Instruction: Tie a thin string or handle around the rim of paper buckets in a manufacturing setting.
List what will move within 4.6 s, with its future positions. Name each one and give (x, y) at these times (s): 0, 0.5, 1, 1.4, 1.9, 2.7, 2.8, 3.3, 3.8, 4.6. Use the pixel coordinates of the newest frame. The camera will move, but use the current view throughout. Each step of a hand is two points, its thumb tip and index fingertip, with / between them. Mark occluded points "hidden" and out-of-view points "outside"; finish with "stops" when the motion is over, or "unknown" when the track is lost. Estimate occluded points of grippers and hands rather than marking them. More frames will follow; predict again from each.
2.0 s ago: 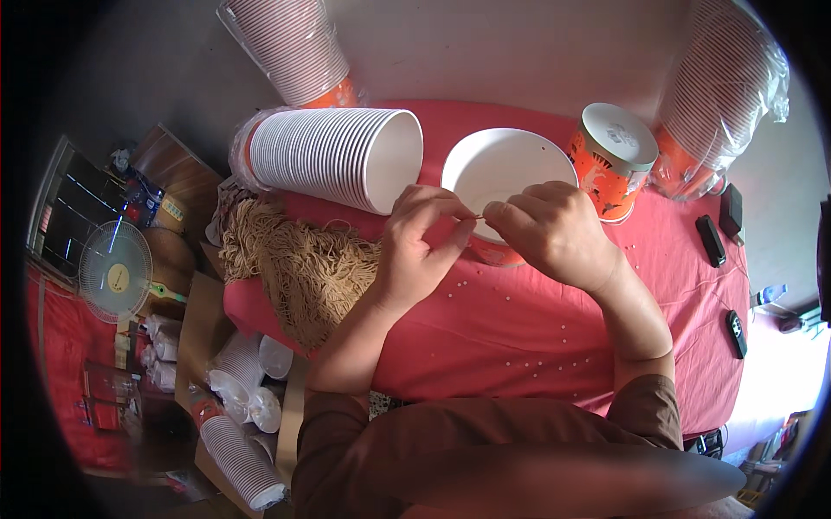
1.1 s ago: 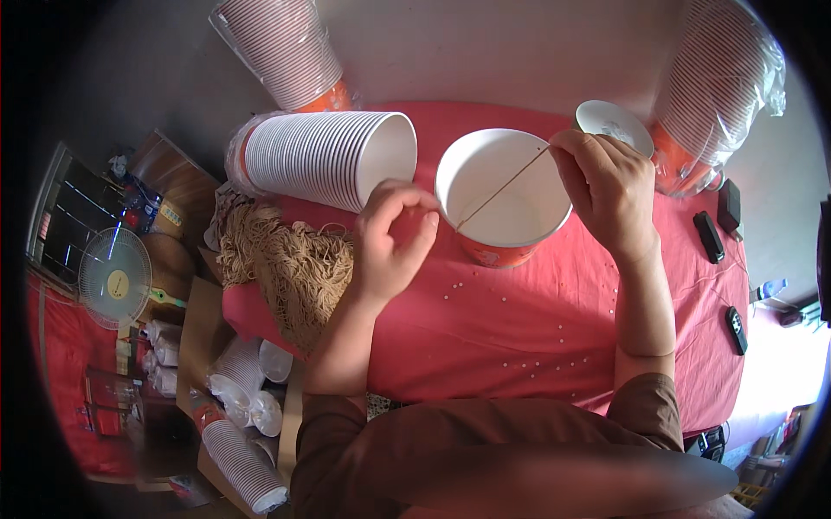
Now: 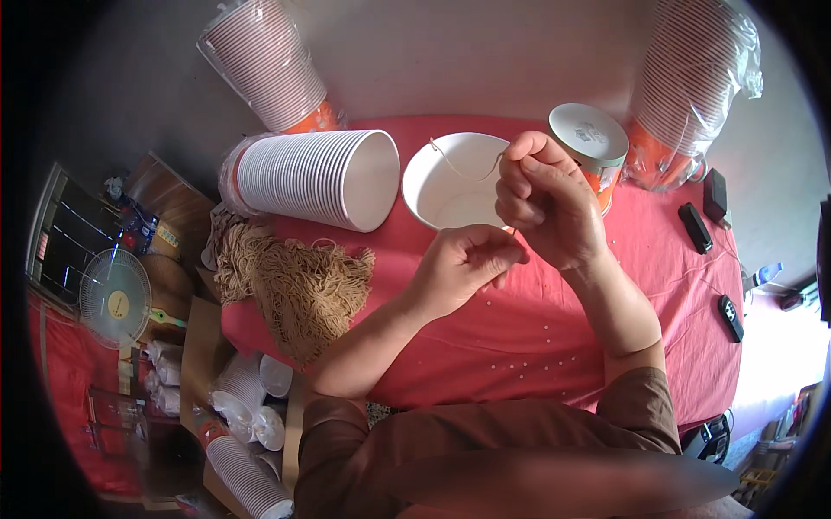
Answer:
orange paper bucket: (462, 189) (469, 195) (467, 191) (467, 191) (467, 191) (469, 192) (470, 192) (494, 176) (501, 181) (500, 181)
thin tan string: (490, 174) (513, 158) (424, 192) (444, 204) (444, 208) (468, 192) (464, 193) (490, 164) (498, 177) (498, 178)
left hand: (515, 253)/(523, 244) (456, 238)/(459, 235) (463, 248)/(464, 242) (456, 240)/(461, 240) (460, 244)/(462, 244) (450, 235)/(445, 216) (454, 239)/(449, 222) (444, 248)/(453, 235) (448, 253)/(456, 240) (448, 254)/(457, 240)
right hand: (533, 156)/(515, 151) (540, 139)/(526, 130) (475, 265)/(442, 211) (471, 244)/(459, 232) (477, 254)/(474, 235) (499, 212)/(498, 206) (497, 214)/(496, 208) (503, 232)/(507, 226) (502, 242)/(507, 235) (495, 248)/(501, 241)

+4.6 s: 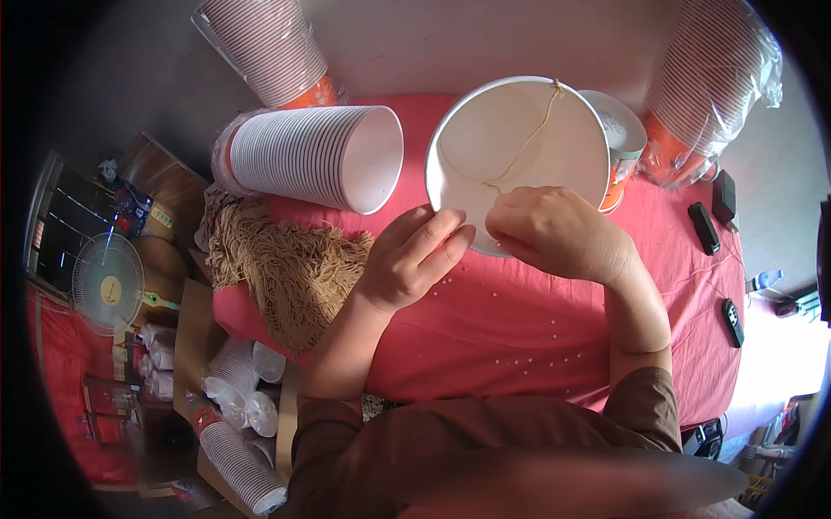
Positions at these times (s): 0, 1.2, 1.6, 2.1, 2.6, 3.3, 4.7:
orange paper bucket: (517, 166) (504, 177) (500, 180) (490, 181) (486, 187) stops
left hand: (455, 243)/(467, 228) (470, 229)/(460, 217) (419, 194)/(419, 192) (421, 204)/(432, 176) (448, 212)/(455, 202) (474, 227)/(472, 215) (447, 215)/(454, 216)
right hand: (507, 238)/(514, 231) (487, 230)/(479, 218) (497, 214)/(472, 194) (476, 214)/(464, 193) (475, 207)/(482, 201) (491, 218)/(479, 212) (473, 221)/(466, 203)

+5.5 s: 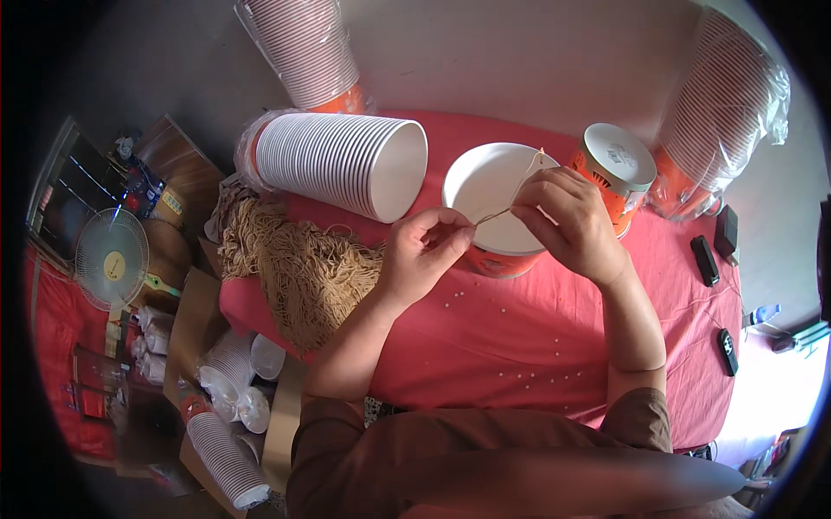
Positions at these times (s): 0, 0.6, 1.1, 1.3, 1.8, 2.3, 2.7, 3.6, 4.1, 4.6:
thin tan string: (501, 213) (526, 179) (522, 185) (521, 186) (519, 190) (520, 192) (534, 188) (536, 190) (489, 224) (492, 230)
left hand: (468, 231)/(471, 225) (470, 239)/(475, 235) (477, 247)/(473, 239) (475, 243)/(472, 236) (476, 245)/(476, 236) (460, 240)/(463, 236) (459, 238)/(465, 234) (471, 238)/(467, 234) (468, 229)/(465, 229) (463, 233)/(465, 229)
right hand: (517, 216)/(523, 207) (493, 239)/(496, 230) (489, 240)/(495, 231) (489, 241)/(493, 233) (483, 240)/(503, 246) (479, 257)/(485, 237) (482, 252)/(480, 237) (494, 239)/(497, 230) (512, 223)/(515, 217) (515, 225)/(519, 221)

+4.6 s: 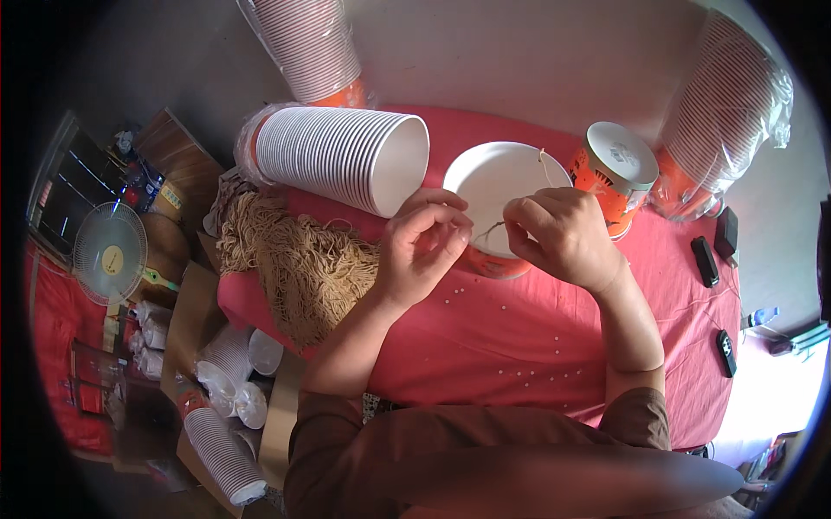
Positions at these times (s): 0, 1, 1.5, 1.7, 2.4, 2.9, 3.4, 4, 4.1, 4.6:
orange paper bucket: (506, 208) (512, 211) (520, 208) (514, 207) (509, 217) (645, 99) (619, 156) (613, 174) (615, 175) (607, 166)
thin tan string: (495, 226) (516, 206) (522, 199) (521, 199) hidden hidden hidden hidden hidden hidden
left hand: (465, 227)/(467, 224) (473, 241)/(470, 236) (479, 256)/(468, 230) (469, 247)/(460, 221) (443, 194)/(445, 187) (450, 208)/(450, 196) (452, 211)/(452, 204) stops
right hand: (518, 221)/(522, 217) (554, 184)/(561, 178) (570, 167)/(575, 167) (572, 174)/(576, 172) (551, 238)/(539, 197) (713, 73)/(696, 73) (664, 121)/(660, 133) (652, 144)/(645, 151) (651, 143)/(644, 149) (646, 135)/(639, 149)

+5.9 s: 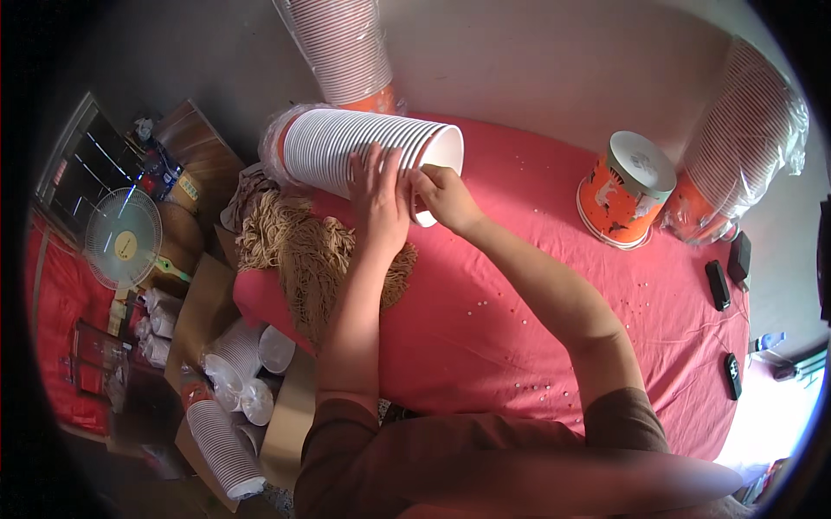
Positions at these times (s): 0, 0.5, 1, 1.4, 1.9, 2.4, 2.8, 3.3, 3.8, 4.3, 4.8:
orange paper bucket: (435, 169) (505, 187) (531, 215) (528, 221) (536, 215) (539, 224) stops
thin tan string: hidden hidden hidden hidden hidden (362, 229) (377, 224) (519, 239) (515, 253) (515, 268) (512, 267)
left hand: (403, 179)/(397, 151) (409, 180)/(398, 152) (469, 227)/(485, 206) (455, 216)/(469, 199) (383, 232)/(380, 226) (363, 222)/(359, 219) (375, 216)/(375, 216) (504, 245)/(502, 241) (505, 261)/(503, 256) (510, 274)/(509, 266) (497, 271)/(497, 270)
right hand: (410, 172)/(409, 190) (550, 184)/(541, 184) (548, 260)/(544, 244) (589, 251)/(579, 238) (575, 254)/(569, 218) (560, 283)/(551, 267) (561, 292)/(553, 263) (542, 267)/(542, 225) (541, 260)/(541, 251) (522, 277)/(529, 264) (538, 262)/(540, 249)

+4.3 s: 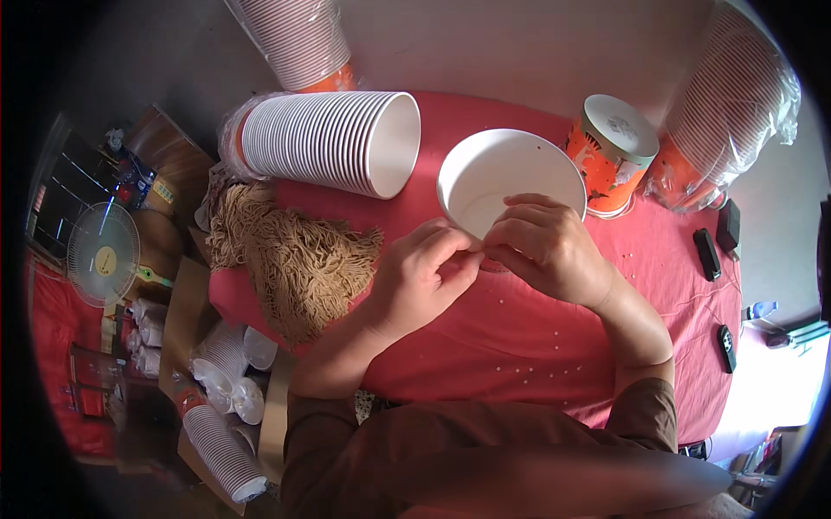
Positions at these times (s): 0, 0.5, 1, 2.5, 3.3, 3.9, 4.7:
thin tan string: (482, 247) (479, 246) (477, 243) (504, 223) (596, 203) (515, 237) (485, 226)
left hand: (477, 254)/(474, 245) (464, 251)/(462, 250) (464, 247)/(460, 249) (480, 250)/(468, 244) (474, 261)/(479, 252) (469, 256)/(481, 246) (462, 231)/(464, 227)
right hand: (490, 256)/(496, 242) (507, 239)/(509, 225) (507, 241)/(509, 229) (538, 213)/(532, 207) (745, 141)/(740, 132) (556, 226)/(561, 216) (517, 241)/(521, 232)

